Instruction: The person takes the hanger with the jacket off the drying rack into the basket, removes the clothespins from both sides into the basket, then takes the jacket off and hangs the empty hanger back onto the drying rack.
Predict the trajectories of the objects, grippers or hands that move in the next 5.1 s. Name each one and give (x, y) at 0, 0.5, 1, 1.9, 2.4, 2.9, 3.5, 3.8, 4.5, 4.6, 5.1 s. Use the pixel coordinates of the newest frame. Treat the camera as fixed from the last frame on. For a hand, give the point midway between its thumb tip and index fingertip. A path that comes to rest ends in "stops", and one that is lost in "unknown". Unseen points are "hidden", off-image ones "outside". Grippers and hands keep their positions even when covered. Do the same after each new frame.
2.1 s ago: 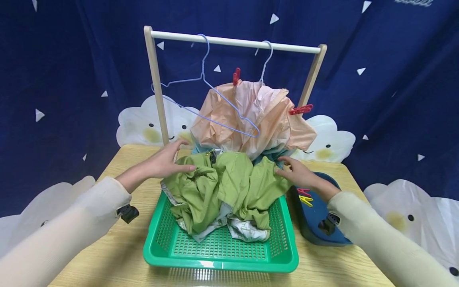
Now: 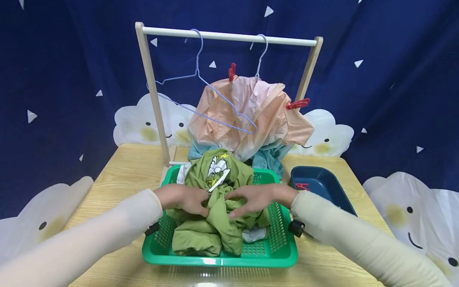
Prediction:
green jacket: (217, 203) (214, 202) (214, 201) (217, 209) (219, 213) (219, 215) (218, 217) stops
left hand: (209, 211) (206, 155) (198, 159) (217, 198) (213, 221) (209, 220) stops
right hand: (228, 205) (242, 159) (244, 166) (238, 196) (239, 217) (235, 215) (228, 215) (226, 220) (225, 222) stops

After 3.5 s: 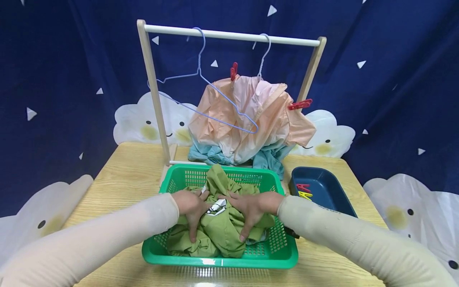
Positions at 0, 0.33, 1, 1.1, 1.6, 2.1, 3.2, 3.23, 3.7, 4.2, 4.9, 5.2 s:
green jacket: (219, 217) (219, 219) (220, 219) (220, 219) (220, 219) (220, 219) (220, 216) (219, 216) (219, 211) (220, 207) stops
left hand: (210, 221) (211, 223) (209, 222) (209, 221) (209, 224) (209, 224) (214, 217) (214, 216) (215, 195) (213, 177) (203, 155) (196, 146)
right hand: (229, 215) (226, 220) (225, 223) (225, 223) (225, 224) (226, 224) (226, 212) (226, 211) (232, 193) (249, 164) (295, 129) (317, 121)

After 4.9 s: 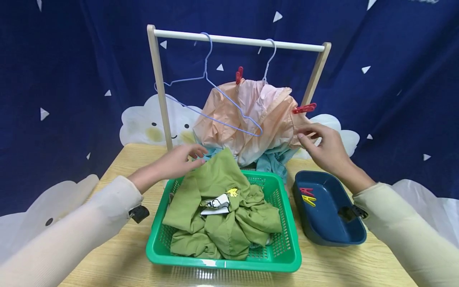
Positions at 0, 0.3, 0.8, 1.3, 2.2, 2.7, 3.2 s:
white hanger: (265, 79) (265, 79) (265, 79) (265, 79) (265, 78) (265, 79) (273, 73)
red clothespin: (239, 75) (239, 75) (239, 75) (239, 75) (240, 75) (240, 76) (247, 69)
left hand: (208, 157) (201, 148) (188, 135) (173, 117) (167, 100) stops
right hand: (300, 132) (321, 125) (314, 122) (307, 123) (300, 127) (298, 133) (301, 132)

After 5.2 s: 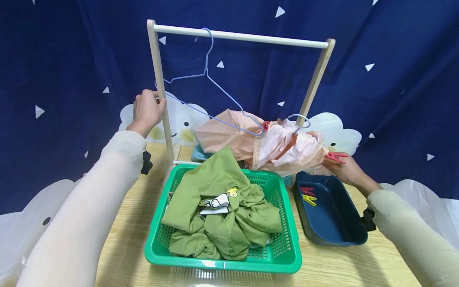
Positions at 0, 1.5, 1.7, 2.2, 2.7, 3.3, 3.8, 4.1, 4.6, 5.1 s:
peach and teal jacket: hidden (250, 153) (246, 153) (234, 161) (231, 160) stops
white hanger: hidden (257, 146) (251, 145) (234, 172) (234, 165) (243, 160) (252, 158) (247, 154) (245, 136) (246, 133)
red clothespin: hidden (310, 165) (305, 165) (292, 183) (294, 181) (304, 177) (311, 175) (308, 172) (301, 165) (298, 163)
red clothespin: hidden (222, 150) (214, 151) (199, 176) (195, 169) (197, 166) (204, 162) (199, 161) (199, 144) (204, 139)

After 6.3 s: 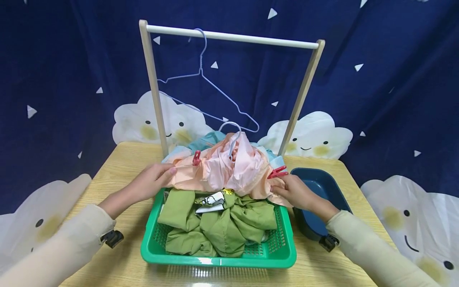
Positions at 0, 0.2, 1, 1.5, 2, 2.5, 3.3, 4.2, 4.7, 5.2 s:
red clothespin: (278, 173) (277, 174) (276, 176) (276, 176) (275, 175) (275, 175) (276, 175) (297, 170) (303, 173) (305, 179)
right hand: (272, 189) (274, 192) (268, 189) (268, 188) (275, 180) (278, 174) (281, 174) (302, 169) (309, 173) (310, 178)

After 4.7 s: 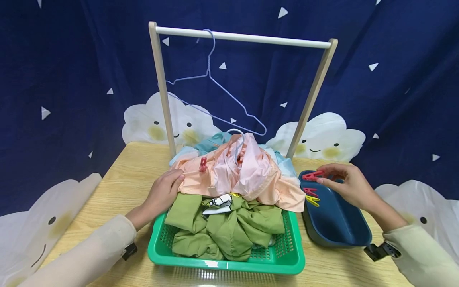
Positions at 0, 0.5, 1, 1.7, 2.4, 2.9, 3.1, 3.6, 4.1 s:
red clothespin: (313, 176) (314, 183) (314, 189) (314, 194) (317, 203) (319, 209) (317, 210) (318, 213) (317, 214)
right hand: (318, 176) (319, 182) (320, 187) (319, 195) (321, 203) (321, 209) (322, 211) (322, 215) (320, 210)

